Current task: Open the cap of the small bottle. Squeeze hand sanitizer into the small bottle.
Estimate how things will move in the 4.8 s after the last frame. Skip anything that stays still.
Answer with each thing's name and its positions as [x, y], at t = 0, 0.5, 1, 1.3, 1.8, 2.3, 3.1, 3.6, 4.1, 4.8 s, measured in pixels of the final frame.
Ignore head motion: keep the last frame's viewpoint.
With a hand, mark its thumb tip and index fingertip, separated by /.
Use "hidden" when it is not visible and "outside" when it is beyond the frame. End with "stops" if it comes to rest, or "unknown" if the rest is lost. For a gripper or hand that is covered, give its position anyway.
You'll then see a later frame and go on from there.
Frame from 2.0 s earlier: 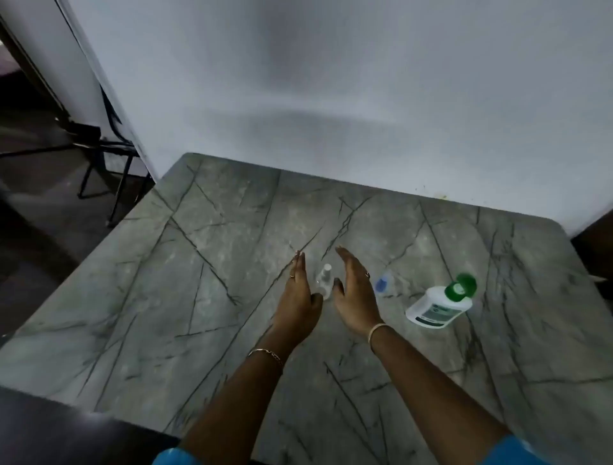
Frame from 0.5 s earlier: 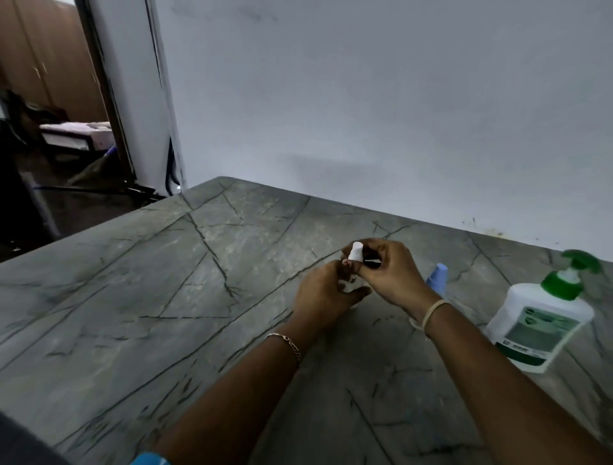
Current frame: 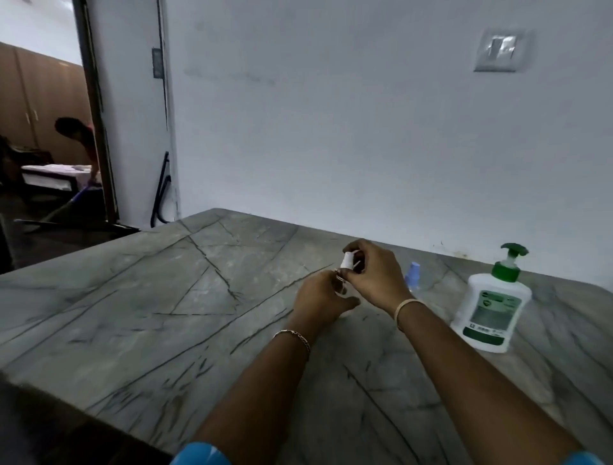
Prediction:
small clear plastic bottle: [339, 290] [346, 301] [347, 304] [352, 307] [356, 314] [359, 316] [365, 314] [369, 316] stops
white spray cap with tube: [347, 262] [349, 269] [351, 272] [358, 274] [363, 277] [367, 280] [425, 245] [440, 323] [427, 331] [429, 330]
left hand: [361, 298]/[345, 285] [365, 304]/[349, 291] [366, 306]/[351, 288] [373, 310]/[356, 298] [382, 319]/[366, 301] [380, 320]/[370, 298] [387, 324]/[369, 290] [394, 337]/[372, 300] [383, 335]/[371, 302] [381, 334]/[368, 299]
right hand: [340, 264]/[344, 252] [337, 276]/[344, 259] [338, 273]/[342, 260] [350, 282]/[359, 264] [347, 283]/[354, 276] [354, 286]/[355, 267] [411, 248]/[419, 230] [426, 326]/[433, 317] [425, 334]/[420, 320] [420, 332]/[421, 315]

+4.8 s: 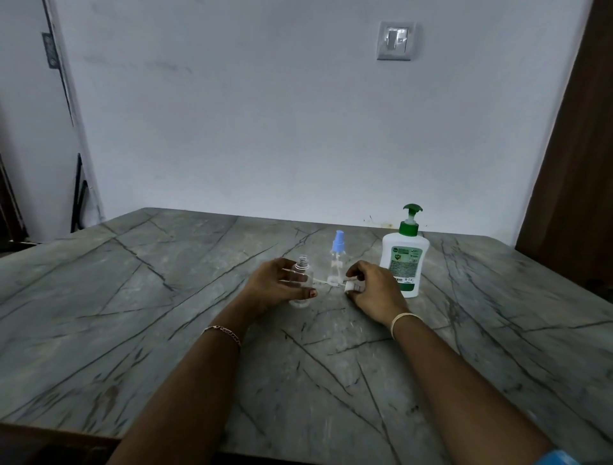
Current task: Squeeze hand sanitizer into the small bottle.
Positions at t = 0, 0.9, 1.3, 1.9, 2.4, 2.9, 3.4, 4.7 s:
small clear plastic bottle: [302, 283] [308, 287] [334, 293] [350, 292] stops
white sanitizer bottle with green pump: [404, 261] [404, 261] [403, 262] [405, 267] [407, 271] [416, 282] [397, 284] [396, 292]
left hand: [313, 296]/[301, 269] [321, 299]/[312, 274] [348, 306]/[337, 280] [356, 307]/[354, 282] [357, 307]/[355, 280] [361, 307]/[357, 278] [362, 306]/[356, 277] [371, 293]/[359, 273]
right hand: [349, 291]/[348, 276] [371, 269]/[370, 267] [409, 252]/[422, 233] [393, 254]/[411, 235] [396, 255]/[404, 223] [397, 265]/[404, 220] [380, 286]/[363, 237] [376, 308]/[356, 246]

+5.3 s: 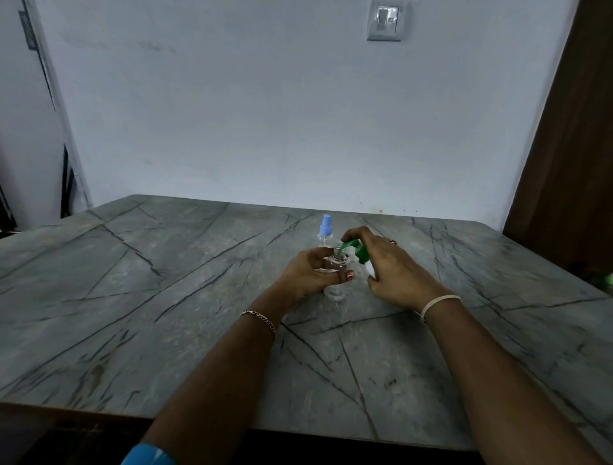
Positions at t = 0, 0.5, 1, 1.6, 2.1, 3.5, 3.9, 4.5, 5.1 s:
white sanitizer bottle with green pump: [373, 269] [371, 269] [370, 269] [369, 269] [377, 273] [373, 274] [373, 275] [376, 276] [397, 279]
left hand: [355, 277]/[346, 258] [353, 269]/[345, 257] [351, 267]/[348, 258] [349, 262]/[346, 255] [349, 258]/[347, 255] [351, 265]/[346, 255] [351, 264]/[342, 253] [352, 274]/[347, 256] [351, 263]/[345, 252]
right hand: [365, 275]/[343, 237] [363, 273]/[341, 238] [364, 273]/[341, 238] [364, 274]/[340, 236] [361, 286]/[344, 222] [369, 276]/[340, 232] stops

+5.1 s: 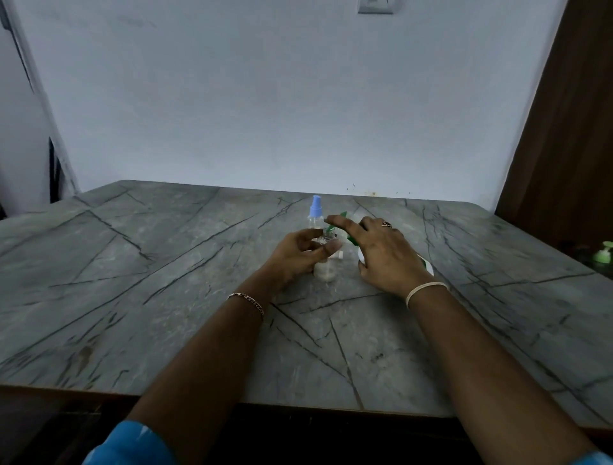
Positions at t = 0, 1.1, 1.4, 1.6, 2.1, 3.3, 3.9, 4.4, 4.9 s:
white sanitizer bottle with green pump: [385, 257] [386, 256] [382, 254] [386, 255] [386, 255] [367, 254] [384, 256] stops
right hand: [360, 255]/[330, 211] [360, 252]/[330, 210] [355, 252]/[331, 212] [360, 252]/[327, 208] [359, 251]/[331, 211] [351, 264]/[328, 205] [357, 254]/[332, 209] stops

